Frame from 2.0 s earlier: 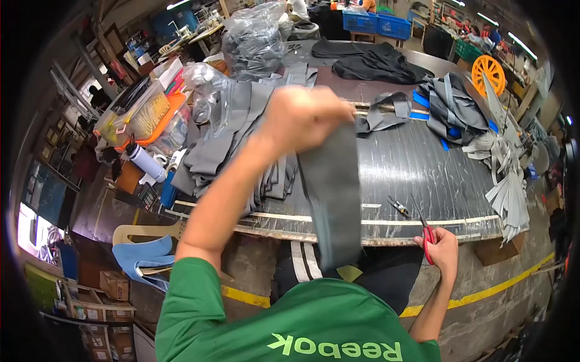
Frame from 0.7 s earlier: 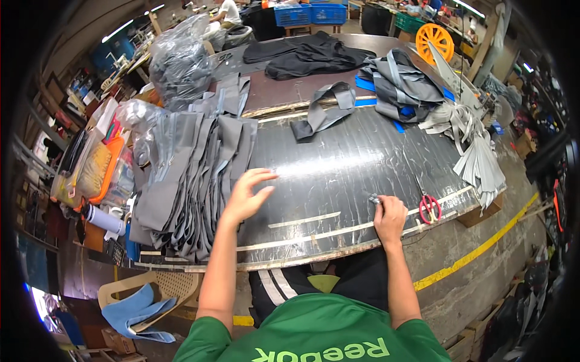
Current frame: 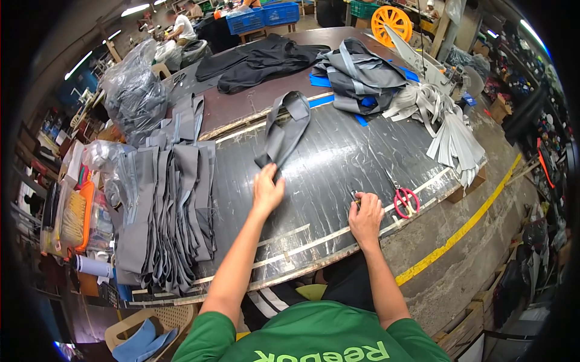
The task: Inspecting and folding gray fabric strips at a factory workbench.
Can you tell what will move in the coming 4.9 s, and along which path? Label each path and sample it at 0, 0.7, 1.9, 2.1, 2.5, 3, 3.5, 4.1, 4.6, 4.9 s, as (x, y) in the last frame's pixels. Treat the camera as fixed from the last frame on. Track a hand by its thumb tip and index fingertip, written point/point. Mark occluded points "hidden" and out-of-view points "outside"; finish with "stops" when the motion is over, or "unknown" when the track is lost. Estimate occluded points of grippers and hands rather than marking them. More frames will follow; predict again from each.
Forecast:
small black thread snips: (356, 198) (351, 208) (351, 208) (351, 208) (351, 208) (351, 208) (351, 208) (351, 208) (351, 196) (334, 211)
gray fabric loop with zipper: (285, 131) (281, 244) (289, 256) (284, 260) (283, 264) (284, 285) (266, 266) (274, 267) (288, 258) (289, 259)
left hand: (281, 177)/(273, 164) (264, 230)/(254, 225) (230, 247)/(236, 239) (230, 249)/(236, 241) (249, 263)/(256, 250) (256, 284)/(256, 266) (253, 251)/(235, 236) (254, 246)/(255, 234) (263, 241)/(261, 239) (266, 239)/(264, 239)
right hand: (354, 203)/(360, 195) (297, 232)/(307, 220) (350, 219)/(350, 209) (339, 220)/(337, 212) (333, 226)/(325, 214) (308, 268)/(313, 263) (298, 261)/(302, 257) (318, 255)/(315, 252) (350, 193)/(354, 183) (340, 194)/(336, 191)

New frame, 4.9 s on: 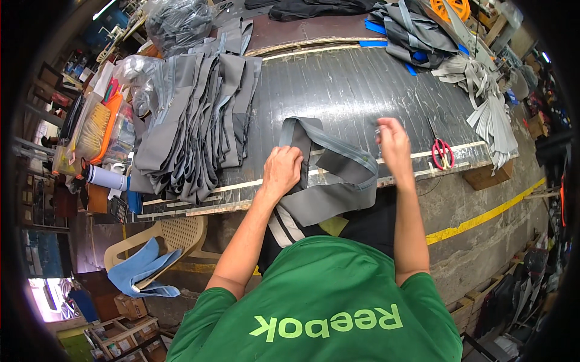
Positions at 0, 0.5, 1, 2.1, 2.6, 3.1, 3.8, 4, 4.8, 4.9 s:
small black thread snips: (379, 134) (313, 163) (313, 160) (280, 170) (280, 170) (354, 136) (396, 127) (391, 127) (382, 176) (388, 176)
gray fabric loop with zipper: (324, 174) (324, 164) (329, 166) (327, 163) (327, 165) (320, 168) (338, 163) (337, 154) (331, 160) (332, 161)
left hand: (299, 156)/(297, 156) (300, 158)/(299, 156) (290, 149)/(292, 151) (270, 170)/(267, 171) (268, 168)/(266, 169) (296, 193)/(295, 185) (315, 190)/(313, 164) (349, 185)/(346, 154) (352, 156)/(355, 155) (361, 166)/(362, 158)
right hand: (383, 125)/(378, 122) (312, 166)/(320, 159) (310, 160)/(319, 156) (280, 172)/(288, 165) (280, 172)/(287, 165) (346, 141)/(357, 126) (386, 122)/(394, 126) (381, 123)/(388, 128) (373, 173)/(380, 170) (378, 174)/(384, 173)

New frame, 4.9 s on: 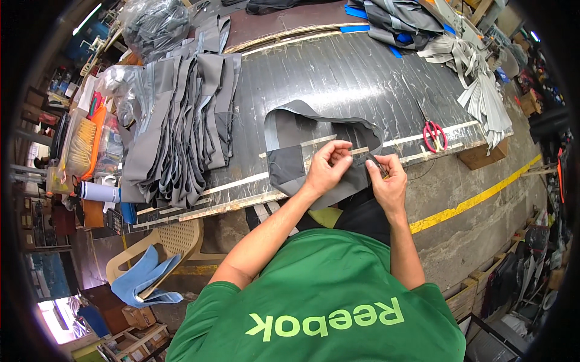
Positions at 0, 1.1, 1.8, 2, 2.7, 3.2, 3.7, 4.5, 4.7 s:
small black thread snips: (377, 164) (370, 170) (380, 169) (372, 167) (354, 168) (357, 167) (352, 170) (349, 172) (353, 170)
gray fabric loop with zipper: (319, 152) (320, 150) (320, 151) (304, 137) (296, 142) stops
left hand: (349, 155)/(350, 147) (356, 165)/(357, 155) (345, 149)/(345, 146) (320, 131)/(320, 128) (309, 139)/(307, 132) (342, 166)/(342, 160) (336, 162)/(335, 160) (336, 164)/(334, 164) (336, 165)/(333, 165)
right hand: (368, 162)/(374, 160) (363, 170)/(372, 167) (371, 161)/(377, 162) (363, 164)/(368, 156) (342, 163)/(341, 164) (342, 167)/(346, 166) (346, 171)/(353, 165) stops

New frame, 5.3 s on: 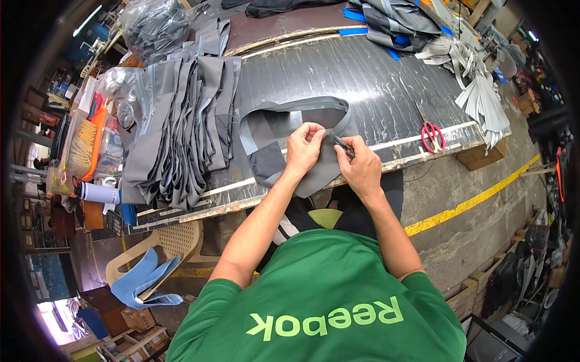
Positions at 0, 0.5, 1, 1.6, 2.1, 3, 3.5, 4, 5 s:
small black thread snips: (344, 147) (336, 145) (391, 139) (391, 148) stops
gray fabric loop with zipper: (295, 145) (295, 143) (302, 147) (301, 145) (302, 147) (298, 149) (264, 164) (257, 175) (242, 142)
left hand: (322, 130)/(322, 129) (322, 134)/(321, 134) (270, 163)/(265, 155) (265, 182)/(264, 172) (243, 175)/(244, 174) (269, 190)/(255, 167) (248, 214)/(239, 215) (190, 217)/(178, 202) (168, 127)/(171, 104)
right hand: (338, 147)/(346, 142) (330, 146)/(338, 144) (385, 136)/(393, 133) (295, 154)/(297, 153) (438, 124)/(435, 130) (339, 137)/(331, 135) (262, 159)/(258, 152) (341, 126)/(336, 120) (270, 177)/(266, 167)

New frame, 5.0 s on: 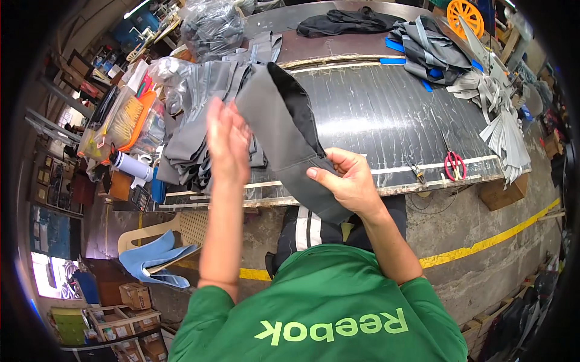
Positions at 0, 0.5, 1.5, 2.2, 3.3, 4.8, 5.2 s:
gray fabric loop with zipper: (288, 140) (298, 153) (301, 168) (297, 179) (299, 182) (287, 194) (268, 204)
left hand: (229, 111)/(232, 95) (298, 159)/(300, 148) (305, 170)/(300, 154) (272, 162)/(275, 153) (252, 165)/(254, 154) (239, 167)/(238, 164) (217, 166)/(219, 163)
right hand: (308, 172)/(306, 163) (319, 171)/(324, 161) (317, 169)/(319, 167) (323, 178)/(326, 175) (336, 179)/(342, 177) (318, 202)/(324, 196) (303, 218)/(309, 215)

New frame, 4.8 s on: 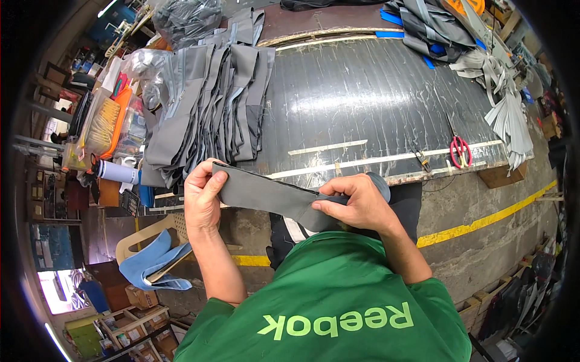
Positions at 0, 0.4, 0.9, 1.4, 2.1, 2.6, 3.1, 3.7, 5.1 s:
gray fabric loop with zipper: (281, 196) (260, 212) (259, 194) (303, 184) (319, 185) (356, 180) (380, 157) (424, 142) (396, 176)
left hand: (223, 173)/(222, 170) (197, 177)/(200, 172) (217, 155)/(216, 149) (277, 145)/(277, 142) (315, 143)/(311, 136) (334, 178)/(337, 176) (372, 116)/(369, 105) (384, 152)/(381, 140) (385, 173)/(391, 167)
right hand: (316, 205)/(322, 198) (301, 227)/(307, 223) (298, 212)/(305, 210) (338, 200)/(340, 195) (334, 215)/(342, 195) (376, 173)/(338, 136) (416, 115)/(432, 69) (484, 68)/(479, 65) (408, 183)/(413, 155)

